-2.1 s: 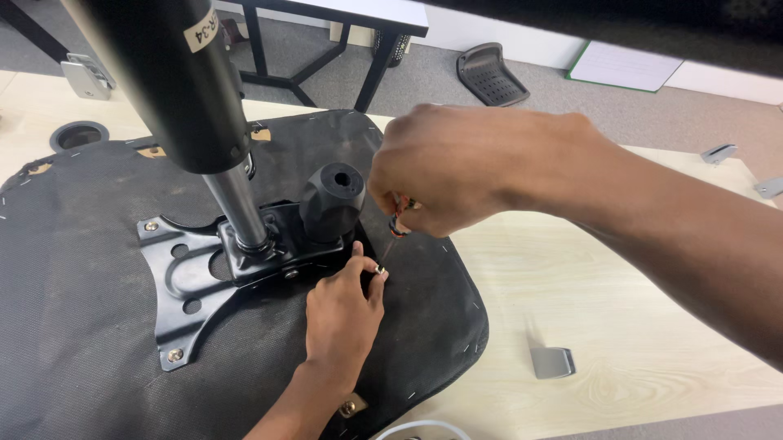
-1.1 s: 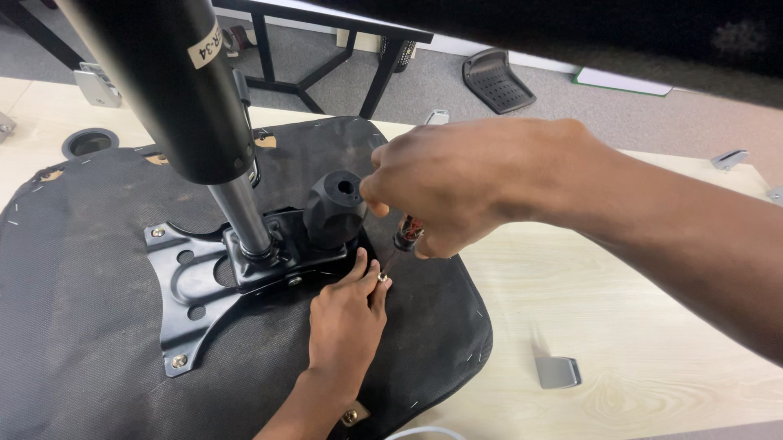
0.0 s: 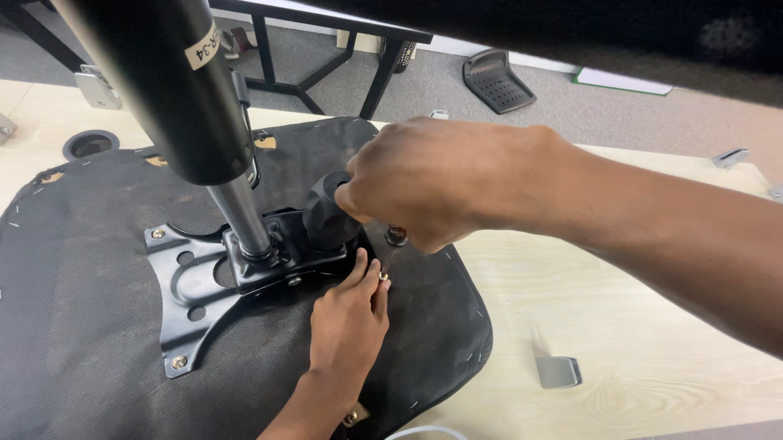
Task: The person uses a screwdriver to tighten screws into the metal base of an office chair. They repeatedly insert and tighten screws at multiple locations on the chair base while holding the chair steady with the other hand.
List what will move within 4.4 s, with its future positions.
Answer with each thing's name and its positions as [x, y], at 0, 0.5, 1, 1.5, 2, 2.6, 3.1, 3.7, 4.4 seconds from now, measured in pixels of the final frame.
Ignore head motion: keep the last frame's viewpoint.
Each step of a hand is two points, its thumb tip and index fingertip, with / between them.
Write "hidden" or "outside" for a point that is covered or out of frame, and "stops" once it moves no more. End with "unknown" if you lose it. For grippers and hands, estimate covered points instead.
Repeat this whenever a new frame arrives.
red and black screwdriver: [396, 233] [395, 234] [398, 235] [395, 243] [391, 234] [402, 231] [406, 238] [402, 249] [407, 239]
long metal screw: [384, 276] [383, 278] [383, 277] [384, 279] [382, 277] [384, 280] [379, 292] stops
left hand: [384, 280]/[377, 268] [384, 283]/[373, 270] [385, 285]/[367, 265] [384, 284]/[371, 261] stops
right hand: [408, 218]/[371, 213] [415, 219]/[445, 211] [440, 205]/[455, 209] [399, 221]/[442, 220] [420, 207]/[448, 204] [422, 220]/[430, 224] [391, 255]/[369, 212] [416, 232]/[426, 237] [401, 220]/[471, 216]

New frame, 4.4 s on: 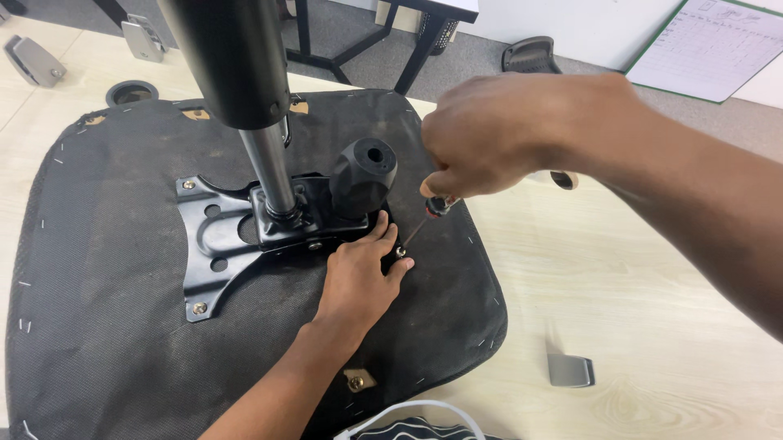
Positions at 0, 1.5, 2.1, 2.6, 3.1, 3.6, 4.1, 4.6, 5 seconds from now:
red and black screwdriver: [438, 204] [428, 216] [427, 231] [424, 235] [423, 234] [428, 232] [427, 233] [431, 233] [459, 218]
left hand: [409, 263]/[392, 228] [404, 256]/[391, 254] [403, 255]/[390, 263] [397, 269]/[394, 235] [392, 265]/[395, 229] [402, 267]/[402, 235] [397, 263]/[399, 242] [400, 263]/[400, 250] [405, 260]/[395, 256]
right hand: [434, 185]/[505, 186] [409, 237]/[413, 243] [401, 259]/[412, 261] [400, 258]/[410, 270] [395, 257]/[404, 254] [405, 254]/[407, 237] [402, 254]/[413, 239] [404, 251]/[410, 243] [449, 235]/[462, 205]

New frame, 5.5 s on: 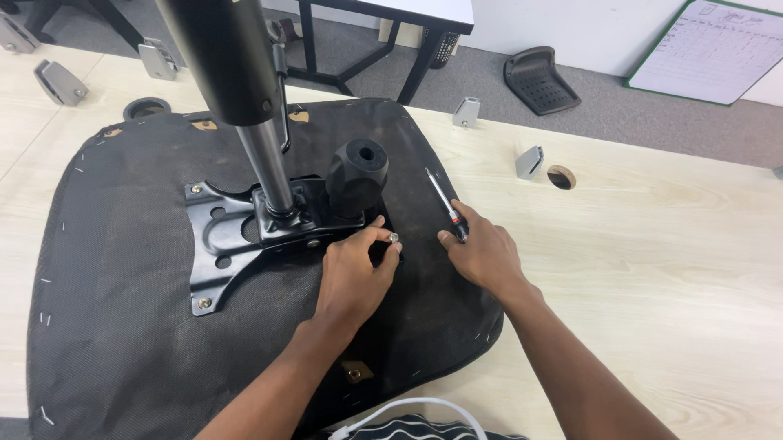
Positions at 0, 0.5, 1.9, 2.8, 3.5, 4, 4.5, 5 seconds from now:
red and black screwdriver: [455, 218] [461, 224] [412, 221] [429, 172] [435, 160] [437, 157] [416, 163] [370, 185]
long metal screw: [394, 238] [383, 233] [376, 240] [383, 192] [389, 176] [390, 172] [369, 185] [332, 198]
silver screw: hidden hidden hidden hidden hidden hidden [230, 158] [239, 195]
brass-tinted screw: hidden hidden hidden hidden hidden hidden [242, 156] [253, 192]
left hand: [394, 252]/[389, 245] [386, 243]/[384, 235] [283, 217]/[279, 245] [269, 164]/[261, 150] [255, 175]/[260, 168] [253, 172]/[259, 167] [244, 169]/[239, 158] [257, 200]/[258, 192]
right hand: [440, 239]/[459, 210] [441, 241]/[462, 215] [382, 227]/[381, 239] [397, 179]/[388, 186] [401, 167]/[394, 170] [404, 162]/[396, 166] [379, 172]/[375, 175] [329, 208]/[333, 201]

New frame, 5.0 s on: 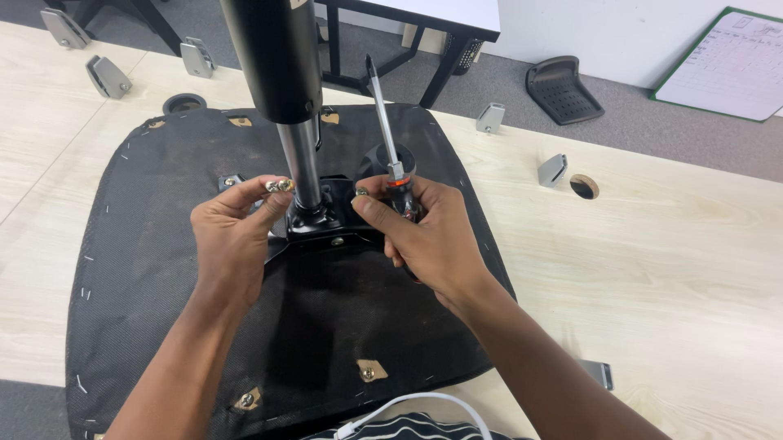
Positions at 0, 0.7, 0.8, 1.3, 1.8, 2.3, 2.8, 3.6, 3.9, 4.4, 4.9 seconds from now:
red and black screwdriver: [399, 182] [387, 186] [390, 183] [383, 186] [388, 183] [396, 183] [402, 180] [378, 265] [376, 271] [458, 245] [482, 231]
silver screw: [272, 187] [321, 196] [327, 195] [336, 197] [341, 199] [351, 199] [356, 199] [353, 277] [356, 277] [371, 251] [415, 256]
brass-tinted screw: [285, 185] [334, 196] [338, 195] [346, 195] [354, 195] [362, 194] [369, 192] [362, 276] [363, 279] [367, 286] hidden
left hand: [289, 193]/[290, 185] [337, 205]/[341, 197] [342, 205]/[346, 197] [349, 207]/[354, 202] [351, 208]/[356, 198] [359, 211]/[364, 201] [360, 214]/[361, 202] [347, 286]/[354, 268] [346, 289]/[355, 271] [373, 262]/[373, 248] [416, 265]/[408, 254]
right hand: [359, 203]/[362, 196] [350, 205]/[345, 199] [351, 203]/[349, 195] [348, 207]/[350, 191] [353, 203]/[355, 196] [364, 204]/[365, 195] [370, 201]/[371, 195] [367, 282]/[369, 276] [368, 284]/[370, 272] [430, 256]/[435, 256] [469, 240]/[460, 231]

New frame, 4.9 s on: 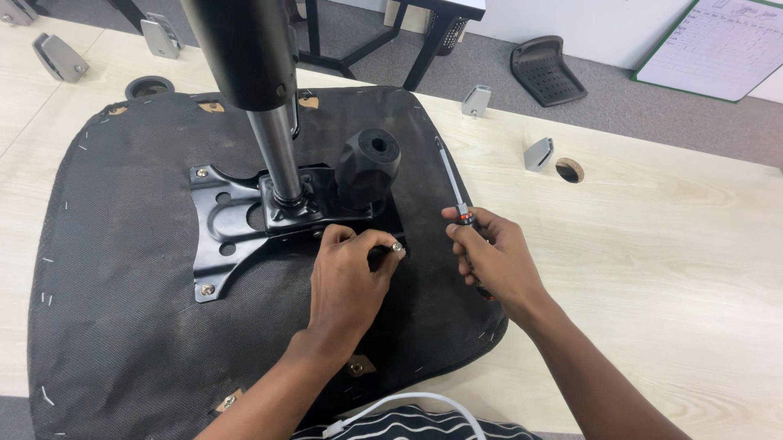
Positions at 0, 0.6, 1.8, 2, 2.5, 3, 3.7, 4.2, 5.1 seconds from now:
red and black screwdriver: [466, 220] [459, 218] [461, 183] [451, 183] [434, 176] [439, 182] [451, 168] [449, 169] [431, 184]
left hand: [399, 256]/[390, 245] [402, 250]/[398, 242] [403, 246]/[399, 239] [403, 246]/[399, 241] [403, 247]/[401, 241] [402, 248]/[400, 228] [396, 244]/[400, 233] [399, 244]/[404, 235] [398, 248]/[387, 222]
right hand: [453, 229]/[444, 220] [471, 253]/[468, 215] [469, 152]/[487, 130] [453, 151]/[470, 130] [450, 155]/[437, 109] [437, 172]/[435, 143] [457, 151]/[461, 117] [460, 149]/[462, 116] [435, 172]/[432, 126]

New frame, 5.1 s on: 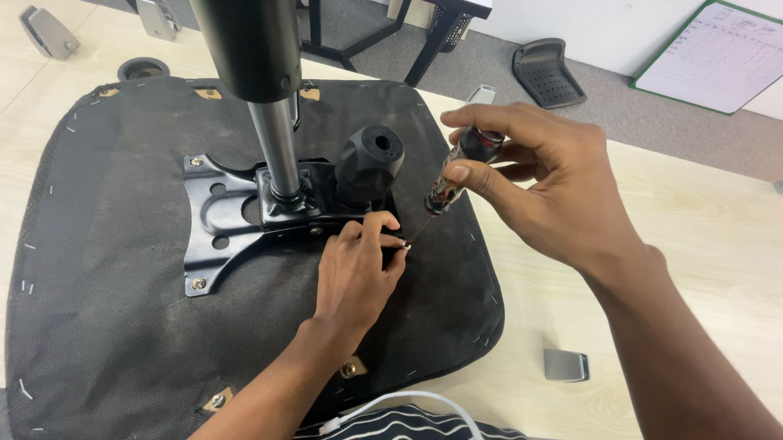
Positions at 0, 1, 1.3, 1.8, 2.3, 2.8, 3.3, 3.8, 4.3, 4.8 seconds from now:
red and black screwdriver: [445, 188] [431, 187] [437, 173] [444, 175] [443, 176] [448, 176] [436, 176] [438, 178] [440, 180] [482, 163]
left hand: [400, 248]/[391, 222] [398, 243]/[389, 218] [398, 244]/[390, 220] [402, 245]/[392, 216] [398, 251]/[397, 239] [404, 247]/[402, 239] [401, 245]/[397, 221] [405, 246]/[400, 219] [405, 247]/[401, 222] [408, 255]/[393, 213]
right hand: [451, 176]/[449, 127] [428, 179]/[421, 114] [462, 155]/[451, 85] [435, 151]/[462, 110] [458, 169]/[450, 101] [461, 165]/[460, 102] [457, 165]/[442, 83] [437, 170]/[424, 97] [435, 170]/[422, 113] [520, 106]/[530, 43]

